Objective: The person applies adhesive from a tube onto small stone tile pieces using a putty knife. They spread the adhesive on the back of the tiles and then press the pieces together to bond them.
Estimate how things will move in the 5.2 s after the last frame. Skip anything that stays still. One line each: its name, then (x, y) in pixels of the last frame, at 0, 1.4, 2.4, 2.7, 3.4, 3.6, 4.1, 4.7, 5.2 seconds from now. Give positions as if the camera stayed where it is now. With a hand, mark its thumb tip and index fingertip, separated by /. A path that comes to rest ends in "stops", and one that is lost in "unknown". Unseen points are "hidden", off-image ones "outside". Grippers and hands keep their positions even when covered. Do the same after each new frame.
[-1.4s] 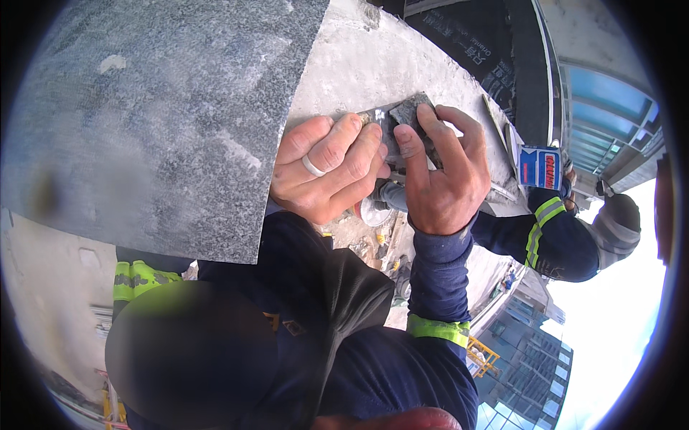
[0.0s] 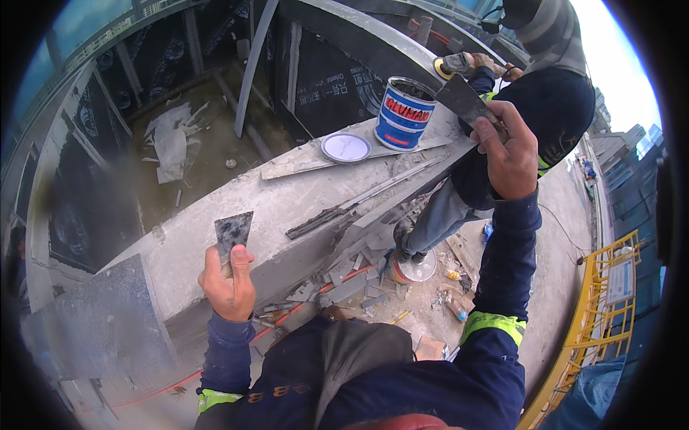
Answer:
putty knife with pale crusted handle: (231, 239) (202, 246) (394, 152) (386, 156) (380, 152) (376, 154) (368, 150) (293, 128) (292, 129)
putty knife with dark blade: (469, 105) (425, 66) (430, 142) (422, 142) (454, 118) (440, 130) (423, 139) (413, 88) (418, 88)
left hand: (236, 246)/(233, 250) (207, 246)/(209, 255) (404, 153)/(392, 140) (396, 156)/(387, 140) (377, 148)/(371, 140) (380, 153)/(365, 143) (365, 142)/(363, 141) (284, 127)/(287, 125) (284, 129)/(286, 127)
right hand: (478, 121)/(479, 110) (436, 54)/(433, 52) (427, 149)/(427, 131) (431, 145)/(423, 130) (446, 135)/(442, 106) (432, 142)/(432, 112) (431, 139)/(423, 111) (422, 87)/(414, 84) (422, 81)/(418, 77)

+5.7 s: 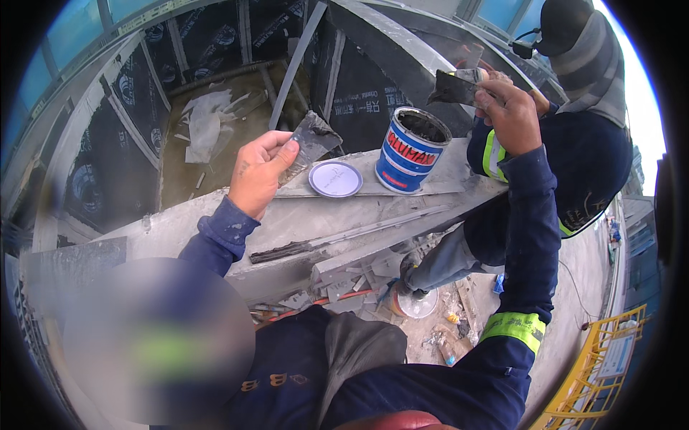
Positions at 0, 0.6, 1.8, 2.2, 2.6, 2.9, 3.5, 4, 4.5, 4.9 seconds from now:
putty knife with pale crusted handle: (307, 144) (370, 167) (313, 293) (334, 372) (406, 404) (471, 376) (521, 334) (547, 281) (548, 236) (568, 205)
putty knife with dark blade: (461, 90) (461, 137) (463, 303) (425, 396) (425, 415) (469, 398) (463, 417) (535, 361) (565, 286) (587, 244)
left hand: (295, 143)/(301, 141) (357, 158)/(368, 158) (296, 298)/(312, 282) (327, 370)/(339, 360) (403, 404)/(414, 396) (470, 377)/(471, 370) (522, 335)/(521, 332) (548, 284)/(545, 281) (551, 239)/(546, 237) (571, 208)/(566, 205)
right hand: (479, 95)/(477, 88) (473, 162)/(472, 136) (446, 311)/(455, 292) (410, 399)/(425, 387) (423, 410)/(430, 412) (463, 405)/(468, 403) (468, 418)/(461, 418) (539, 362)/(532, 363) (564, 283)/(560, 283) (583, 240)/(583, 242)

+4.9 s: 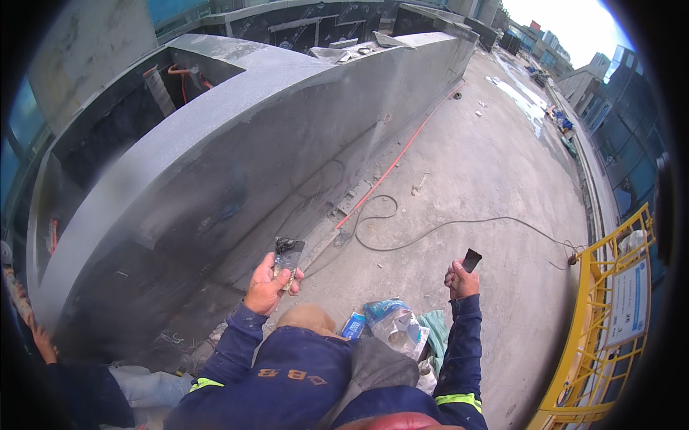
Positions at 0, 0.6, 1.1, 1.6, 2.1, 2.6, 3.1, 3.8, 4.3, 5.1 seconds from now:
putty knife with pale crusted handle: (286, 261) (328, 137) (327, 124) (348, 94) (354, 65) (344, 63) (347, 65) stops
putty knife with dark blade: (469, 262) (403, 57) (364, 45) (333, 38) (355, 19) (369, 25) (363, 36) (357, 34) (395, 25) (367, 37)
white squeeze tube with printed label: hidden (353, 59) (353, 59) (352, 49) (355, 26) (358, 26) (360, 30) (355, 32) (375, 19) (359, 33)
left hand: (291, 269)/(292, 255) (331, 138)/(329, 139) (334, 123)/(327, 127) (355, 92)/(346, 97) (359, 64)/(352, 66) (353, 61)/(344, 62) (358, 64)/(349, 64) (360, 65)/(347, 64) (359, 66)/(348, 65) (363, 65)/(355, 65)
right hand: (455, 261)/(456, 261) (390, 65)/(397, 66) (340, 67)/(346, 60) (337, 51)/(334, 47) (347, 26)/(341, 22) (353, 31)/(354, 25) (350, 47)/(348, 34) (347, 44)/(342, 40) (364, 34)/(362, 24) (352, 44)/(348, 40)

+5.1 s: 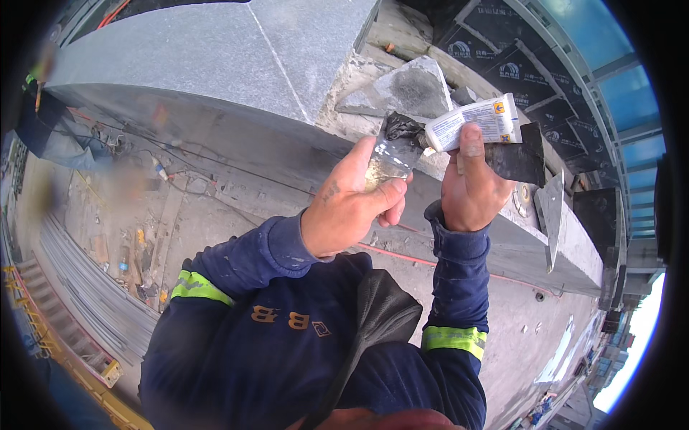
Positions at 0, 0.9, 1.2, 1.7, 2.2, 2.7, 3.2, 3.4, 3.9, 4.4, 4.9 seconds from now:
putty knife with pale crusted handle: (393, 154) (393, 151) (388, 151) (389, 151) (406, 147) (415, 150) (409, 142) (399, 126) (405, 120) (396, 114) (414, 115)
putty knife with dark blade: (510, 159) (523, 157) (495, 178) (499, 168) (515, 170) (517, 172) (523, 179) (509, 169) (492, 149) (501, 147) (522, 168)
white squeeze tube with printed label: (472, 124) (459, 122) (439, 133) (446, 132) (478, 135) (486, 137) (491, 142) (475, 136) (435, 157) (426, 147) (447, 150)
left hand: (402, 185)/(406, 163) (401, 182)/(406, 159) (397, 176)/(400, 161) (403, 180)/(405, 166) (423, 170)/(422, 158) (429, 176)/(428, 164) (431, 171)/(425, 148) (438, 150)/(418, 123) (432, 156)/(422, 110) (418, 149)/(411, 107) (437, 150)/(428, 105)
right hand: (464, 128)/(479, 114) (479, 135)/(514, 116) (495, 168)/(527, 155) (478, 149)/(506, 130) (490, 147)/(500, 132) (486, 139)/(495, 127) (493, 142)/(501, 132) (482, 142)/(489, 128) (463, 152)/(465, 128) (486, 156)/(501, 137) (458, 157)/(454, 137)

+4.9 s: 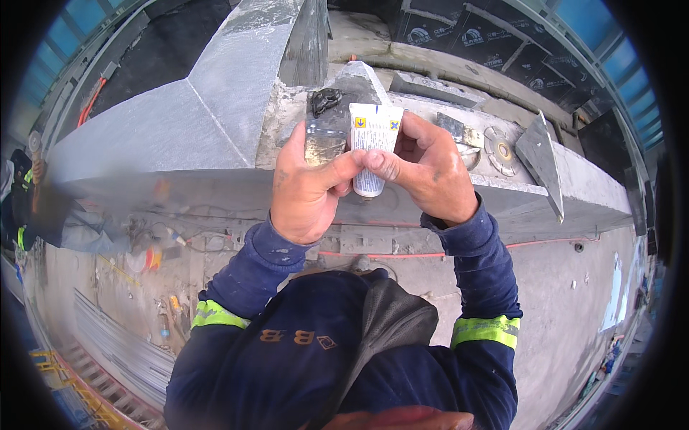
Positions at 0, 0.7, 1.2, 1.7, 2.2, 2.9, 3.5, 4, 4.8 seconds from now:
putty knife with pale crusted handle: (326, 131) (331, 160) (348, 157) (354, 155) (356, 152) (340, 148) (274, 139) (325, 102) (339, 107)
white squeeze tube with printed label: (372, 148) (401, 97) (398, 96) (409, 112) (412, 114) (421, 85) (411, 97) (387, 69) (393, 55)
left hand: (355, 154)/(341, 115) (348, 182)/(346, 155) (353, 179)/(361, 146) (355, 171)/(365, 147) (358, 163)/(367, 143) (342, 160)/(354, 141) (278, 149)/(288, 129) (321, 95)/(326, 103) (328, 110)/(330, 95)
right hand: (377, 152)/(381, 133) (409, 42)/(413, 61) (407, 35)/(411, 62) (430, 29)/(432, 76) (429, 30)/(438, 78) (437, 59)/(420, 43) (420, 87)/(445, 56) (387, 69)/(416, 28) (375, 65)/(398, 26)

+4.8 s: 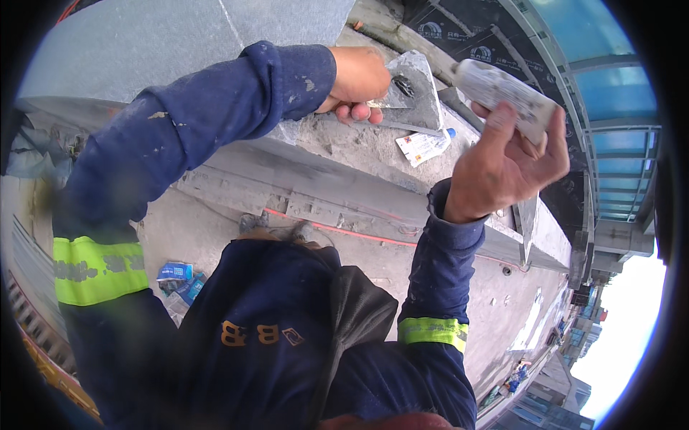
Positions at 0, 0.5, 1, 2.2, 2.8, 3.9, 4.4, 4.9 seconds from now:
putty knife with pale crusted handle: (390, 94) (391, 95) (392, 100) (390, 87) (386, 76) (387, 94) stops
white squeeze tube with printed label: (504, 99) (472, 87) (441, 94) (477, 95) (474, 99) (485, 95) (458, 84) (462, 70)
left hand: (384, 94)/(379, 73) (383, 98)/(378, 74) (386, 97)/(380, 76) (388, 84)/(383, 67) (390, 72)/(380, 58) (385, 95)/(376, 103) (382, 98)/(377, 102) (387, 99)/(373, 85)
right hand: (482, 95)/(524, 78) (468, 89)/(508, 77) (432, 92)/(456, 76) (490, 93)/(487, 69) (502, 97)/(493, 93) (514, 111)/(530, 109) (451, 82)/(473, 57) (485, 36)/(470, 33)

